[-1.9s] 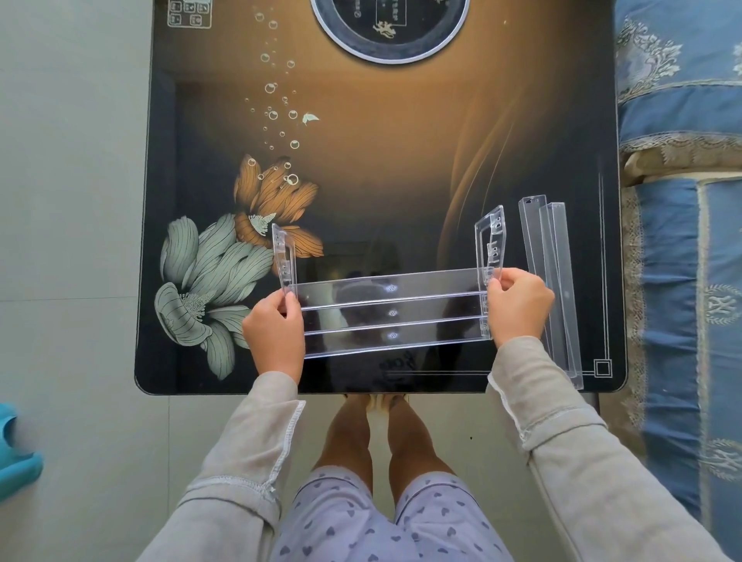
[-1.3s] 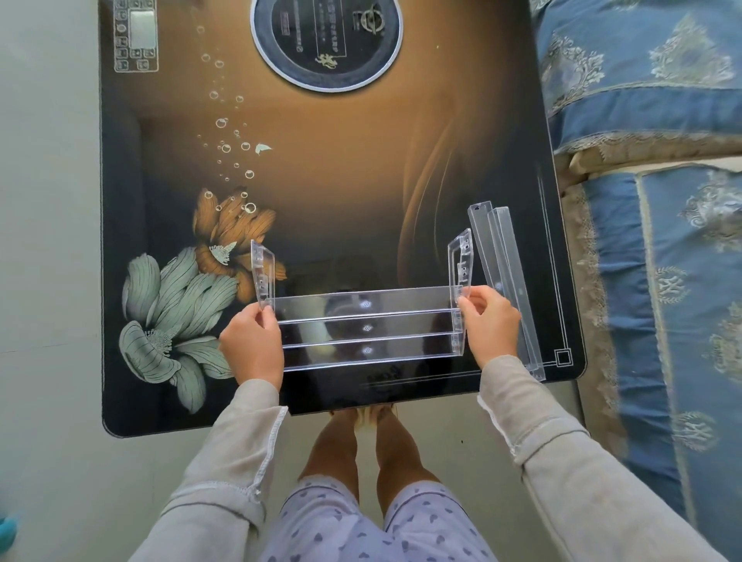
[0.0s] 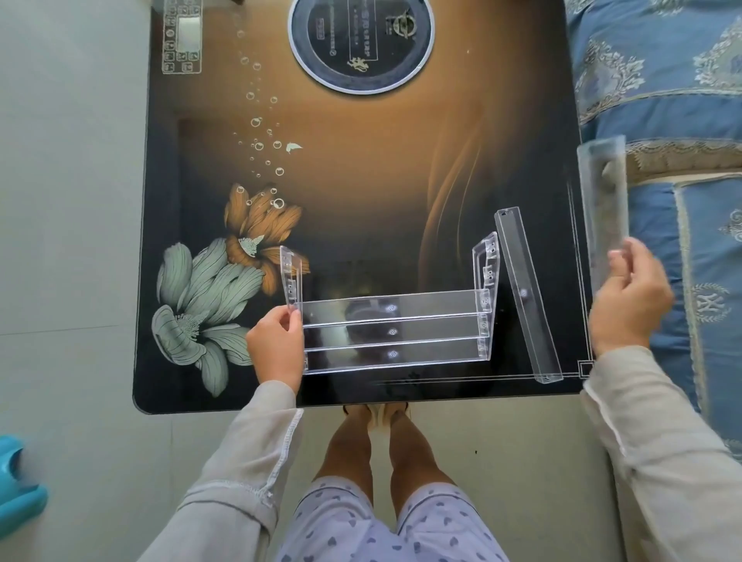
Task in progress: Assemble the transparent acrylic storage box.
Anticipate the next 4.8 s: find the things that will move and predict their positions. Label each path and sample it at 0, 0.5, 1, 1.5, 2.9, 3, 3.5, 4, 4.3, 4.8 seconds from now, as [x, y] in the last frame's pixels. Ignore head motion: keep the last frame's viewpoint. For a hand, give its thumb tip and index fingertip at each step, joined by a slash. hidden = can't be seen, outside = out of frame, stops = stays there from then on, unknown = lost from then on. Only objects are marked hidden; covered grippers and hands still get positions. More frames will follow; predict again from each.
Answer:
clear acrylic shelf strip: [607, 232] [383, 281] [394, 281] [391, 283] [390, 289] stops
left hand: [292, 308]/[295, 308] [288, 312]/[281, 287] [272, 303]/[275, 280] [270, 298]/[289, 292] [286, 282]/[288, 295] stops
right hand: [619, 257]/[621, 241] [382, 270]/[370, 270] [390, 271]/[378, 276] [385, 277]/[371, 273] [422, 304]/[413, 272] [420, 306]/[412, 273] [418, 301]/[411, 271] [491, 286]/[508, 269] [491, 282]/[490, 284] [491, 278]/[492, 275]

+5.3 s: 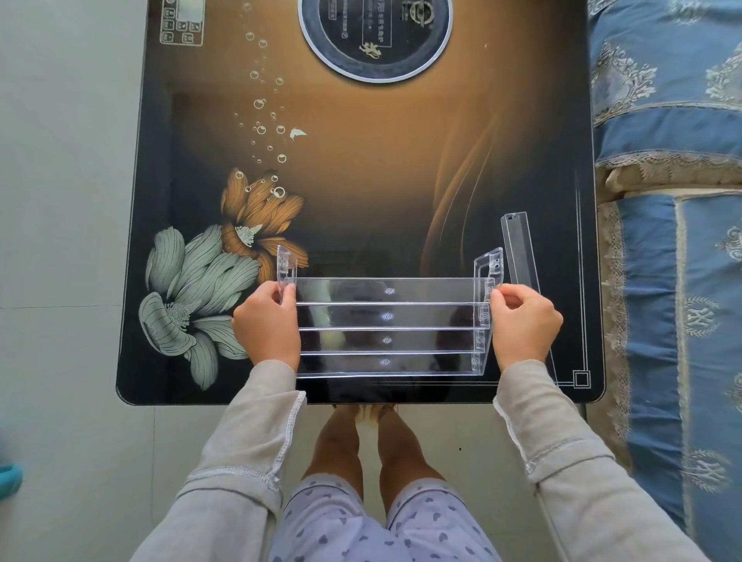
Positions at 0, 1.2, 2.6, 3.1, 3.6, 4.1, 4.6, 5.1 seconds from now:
clear acrylic tiered rack: [387, 328] [389, 331] [384, 323] [388, 325] [387, 324] [390, 324] [392, 327] [363, 326]
clear acrylic shelf strip: [390, 290] [389, 295] [386, 293] [391, 299] [391, 300] [391, 299] [392, 300] [361, 300]
clear acrylic shelf strip: [525, 287] [535, 247] [391, 265] [393, 271] [393, 273] [392, 272] [393, 273] [365, 270]
left hand: [285, 280]/[287, 291] [286, 287]/[281, 277] [282, 260]/[284, 269] [287, 255]/[286, 264] [286, 261]/[288, 264] [282, 268]/[276, 262] [284, 273]/[282, 269] [260, 470]/[271, 471]
right hand: [498, 287]/[497, 284] [528, 268]/[548, 242] [396, 274]/[381, 239] [400, 281]/[386, 246] [502, 271]/[511, 261] [501, 275]/[494, 285] [505, 272]/[498, 284] [499, 483]/[479, 473]

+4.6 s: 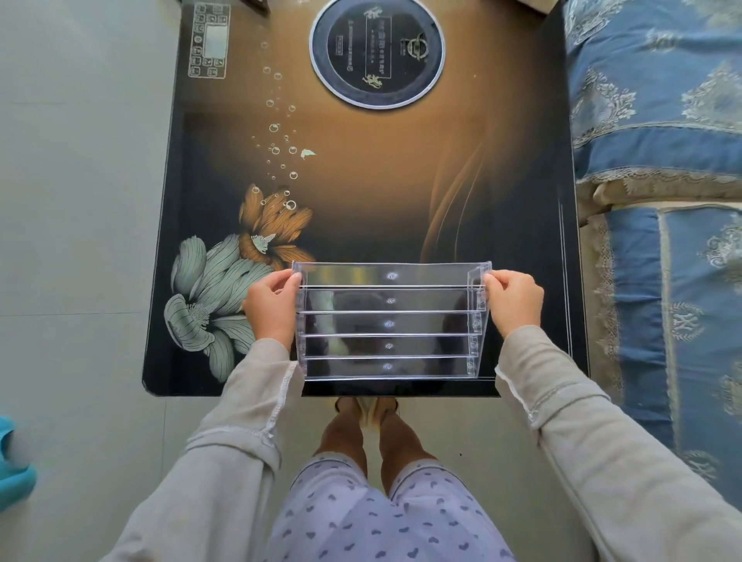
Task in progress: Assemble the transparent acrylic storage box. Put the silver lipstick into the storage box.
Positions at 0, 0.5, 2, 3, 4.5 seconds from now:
clear acrylic tiered rack: [391, 322] [375, 311] stops
clear acrylic shelf strip: [391, 299] [364, 298] [364, 298] hidden hidden
clear acrylic shelf strip: [392, 275] [367, 272] [367, 272] hidden hidden
left hand: [297, 273]/[295, 271] [273, 451]/[283, 452] outside outside outside
right hand: [491, 273]/[486, 285] [489, 465]/[472, 458] [287, 460]/[288, 473] [70, 434]/[64, 446] [10, 194]/[0, 198]

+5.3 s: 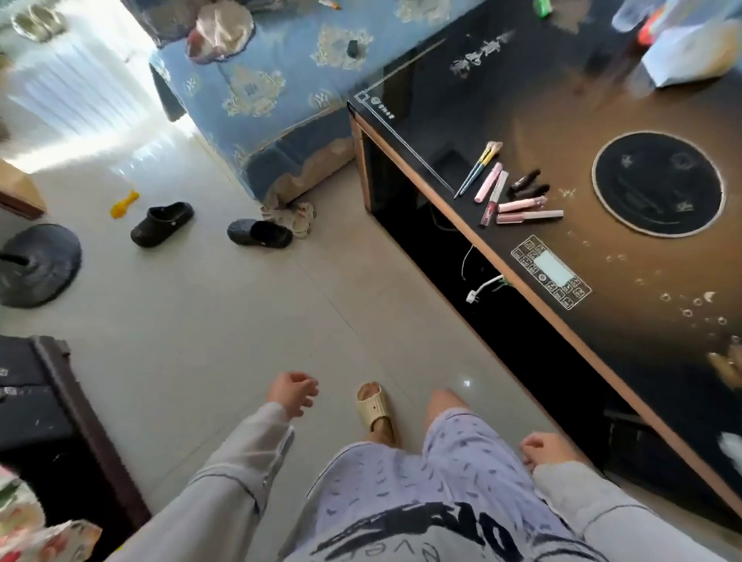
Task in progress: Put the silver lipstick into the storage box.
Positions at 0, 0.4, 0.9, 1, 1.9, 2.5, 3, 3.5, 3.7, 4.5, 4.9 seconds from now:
silver-capped lipstick: [494, 198] [494, 198] [494, 198] [494, 198] [495, 197] [488, 205] [426, 216] [435, 204] [485, 242] [546, 287] [539, 309]
silver-capped lipstick: [530, 216] [530, 216] [530, 216] [530, 216] [530, 217] [545, 231] [556, 298] [494, 363] [460, 398] [527, 457] [519, 490]
left hand: [311, 384]/[315, 386] [345, 328]/[352, 329] [394, 254]/[402, 255] [410, 238]/[416, 242] [503, 188]/[493, 179] [497, 193]/[489, 198] [438, 207]/[430, 211] [447, 200]/[441, 202] [497, 235]/[487, 237] [556, 281]/[557, 277] [553, 305]/[543, 304]
right hand: [527, 453]/[521, 458] [521, 398]/[514, 398] [555, 299]/[548, 297] [550, 306]/[544, 301] [535, 207]/[532, 228] [552, 223]/[549, 233] [561, 286]/[557, 295] [502, 352]/[497, 363] [471, 390]/[463, 397] [536, 448]/[530, 451] [534, 482]/[524, 486]

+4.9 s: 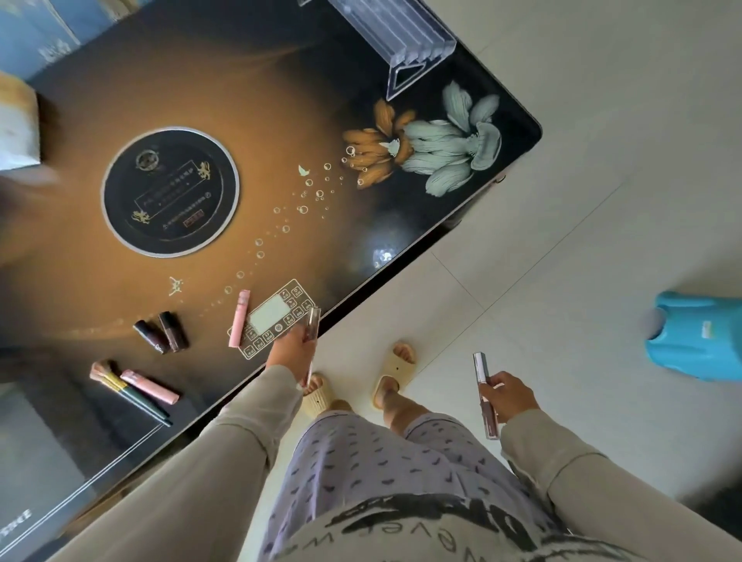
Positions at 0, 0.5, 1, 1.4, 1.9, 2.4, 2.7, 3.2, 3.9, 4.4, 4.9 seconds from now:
silver-capped lipstick: [311, 344] [366, 319] [504, 198] [548, 166] [572, 162] [582, 49] [568, 7] [540, 8] outside outside outside
silver-capped lipstick: [486, 395] [561, 367] [599, 380] [664, 320] outside outside [738, 30] outside outside outside outside
left hand: [307, 339]/[305, 341] [365, 321]/[356, 315] [504, 195]/[492, 197] [551, 166]/[537, 169] [571, 165]/[553, 169] [576, 48]/[564, 62] [562, 9]/[553, 23] [533, 15]/[531, 26] outside outside outside
right hand: [479, 384]/[482, 386] [558, 357]/[556, 360] [598, 372]/[594, 380] [666, 312]/[659, 321] outside outside [730, 29]/[725, 41] outside outside outside outside

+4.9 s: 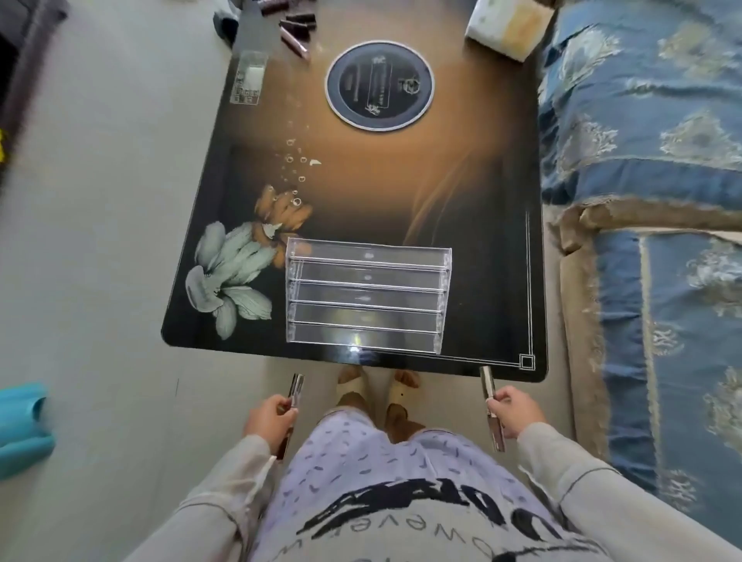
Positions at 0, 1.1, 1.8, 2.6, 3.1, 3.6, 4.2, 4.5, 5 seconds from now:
silver-capped lipstick: [290, 414] [337, 229] [333, 240] stops
silver-capped lipstick: [493, 408] [420, 236] [412, 243] [414, 244] [410, 243] [413, 246] stops
left hand: [294, 412]/[293, 411] [336, 237]/[336, 229] [332, 249]/[334, 237] [330, 255]/[331, 240] [324, 246]/[328, 243] [326, 249]/[328, 244] [326, 248]/[328, 246] [325, 250]/[327, 246] [300, 287]/[302, 273]
right hand: [489, 402]/[490, 401] [415, 244]/[419, 232] [405, 248]/[408, 236] [409, 249]/[408, 234] [404, 249]/[402, 238] [405, 250]/[405, 239] [405, 250]/[404, 240] [405, 252]/[405, 240] [433, 294]/[436, 273]

